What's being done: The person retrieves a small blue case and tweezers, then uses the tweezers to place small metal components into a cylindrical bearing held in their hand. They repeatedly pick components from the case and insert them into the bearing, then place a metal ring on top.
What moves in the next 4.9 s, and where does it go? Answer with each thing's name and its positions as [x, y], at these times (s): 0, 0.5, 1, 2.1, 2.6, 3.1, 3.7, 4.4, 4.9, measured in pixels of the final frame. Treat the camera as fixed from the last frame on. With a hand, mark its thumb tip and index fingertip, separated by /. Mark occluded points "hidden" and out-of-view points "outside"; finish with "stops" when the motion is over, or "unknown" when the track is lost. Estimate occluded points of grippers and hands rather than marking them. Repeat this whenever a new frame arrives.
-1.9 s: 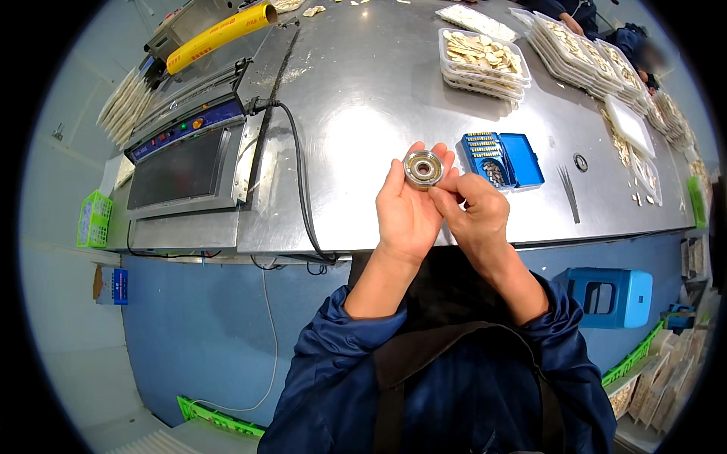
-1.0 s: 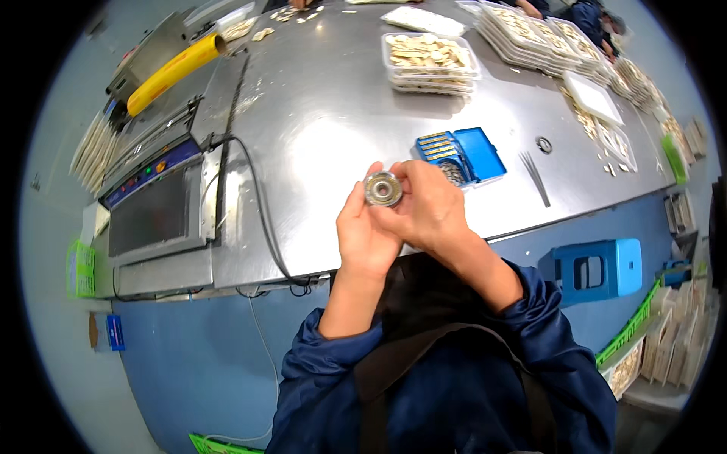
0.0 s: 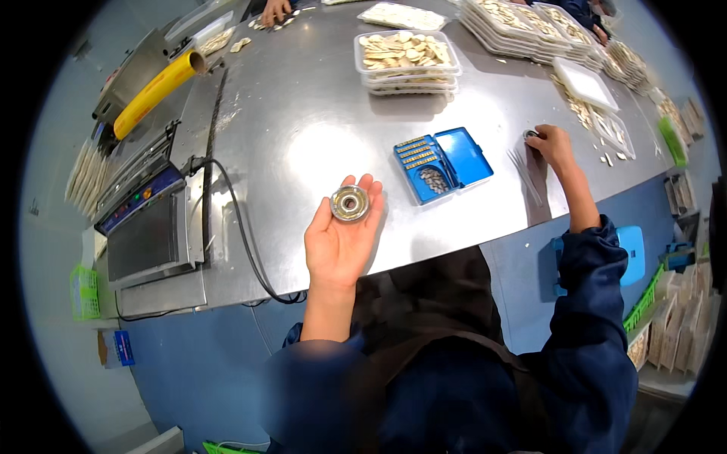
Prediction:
cylindrical metal bearing: [350, 203] [363, 208] [351, 211] [342, 207] [335, 213] [329, 219] [368, 212] [370, 218] [309, 233]
black ring: [530, 136] [353, 205] [312, 235] [336, 211] [333, 216] [331, 219] [358, 220] hidden hidden
silver metal ring: hidden [519, 147] [519, 147] hidden hidden hidden [473, 177] [368, 216] [305, 234]
left hand: [327, 197]/[351, 179] [341, 200]/[362, 182] [332, 205]/[354, 186] [339, 206]/[349, 184] [327, 207]/[347, 187] [309, 211]/[333, 190] [343, 204]/[369, 188] [343, 208]/[372, 196] [286, 226]/[312, 205]
right hand: [533, 137]/[540, 127] [401, 198]/[393, 159] [366, 232]/[350, 190] [535, 138]/[539, 126] [537, 134]/[544, 134] [625, 108]/[653, 103] [470, 183]/[462, 149] [370, 234]/[366, 202] [453, 173]/[453, 161]

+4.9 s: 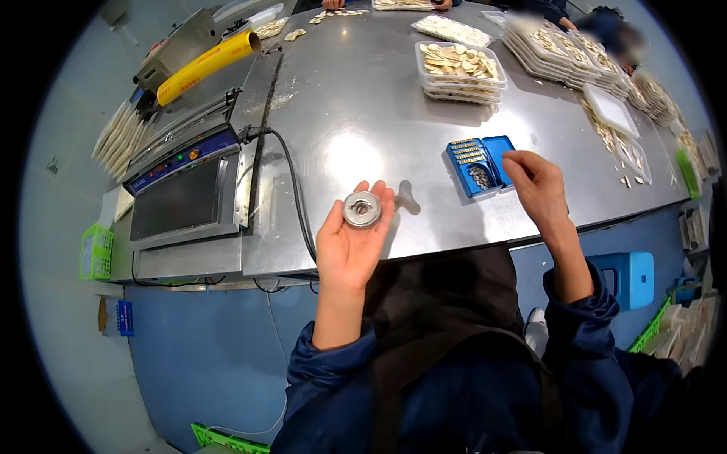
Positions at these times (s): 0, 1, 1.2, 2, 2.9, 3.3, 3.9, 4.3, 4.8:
cylindrical metal bearing: [361, 210] [353, 209] [364, 206] [399, 198] [430, 195] [445, 192] [443, 195] stops
silver metal ring: [361, 208] [361, 208] [374, 205] [409, 193] [429, 195] [444, 191] [441, 194] stops
flat T-shaped metal key: [406, 199] [428, 259] [467, 231] [593, 128] [485, 159] [453, 171] [444, 180] [448, 174] [448, 184]
left hand: [340, 200]/[367, 184] [332, 199]/[357, 181] [344, 194]/[371, 179] [380, 187]/[403, 175] [408, 182]/[433, 174] [422, 177]/[448, 171] [423, 181]/[445, 171] [424, 180]/[448, 171] [420, 182]/[452, 177]
right hand: [497, 168]/[497, 159] [437, 258]/[427, 244] [490, 222]/[492, 205] [596, 131]/[597, 132] [479, 170]/[481, 162] [460, 171]/[470, 167] [449, 178]/[462, 173] [451, 170]/[447, 159] [440, 180]/[441, 171]

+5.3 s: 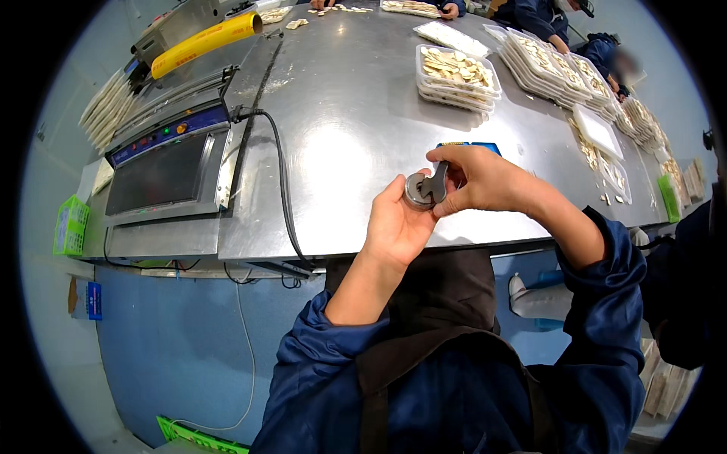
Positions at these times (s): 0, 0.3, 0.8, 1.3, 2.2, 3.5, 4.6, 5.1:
flat T-shaped metal key: [435, 184] [429, 184] [432, 176] [426, 187] [426, 182] [423, 181] [420, 185] [423, 178]
right hand: [440, 210]/[432, 163] [442, 190]/[440, 172] [436, 177]/[449, 177] [453, 188]/[444, 184] [439, 186]/[436, 178] [419, 178]/[419, 166] [419, 203]/[420, 165] [417, 173]/[418, 163]

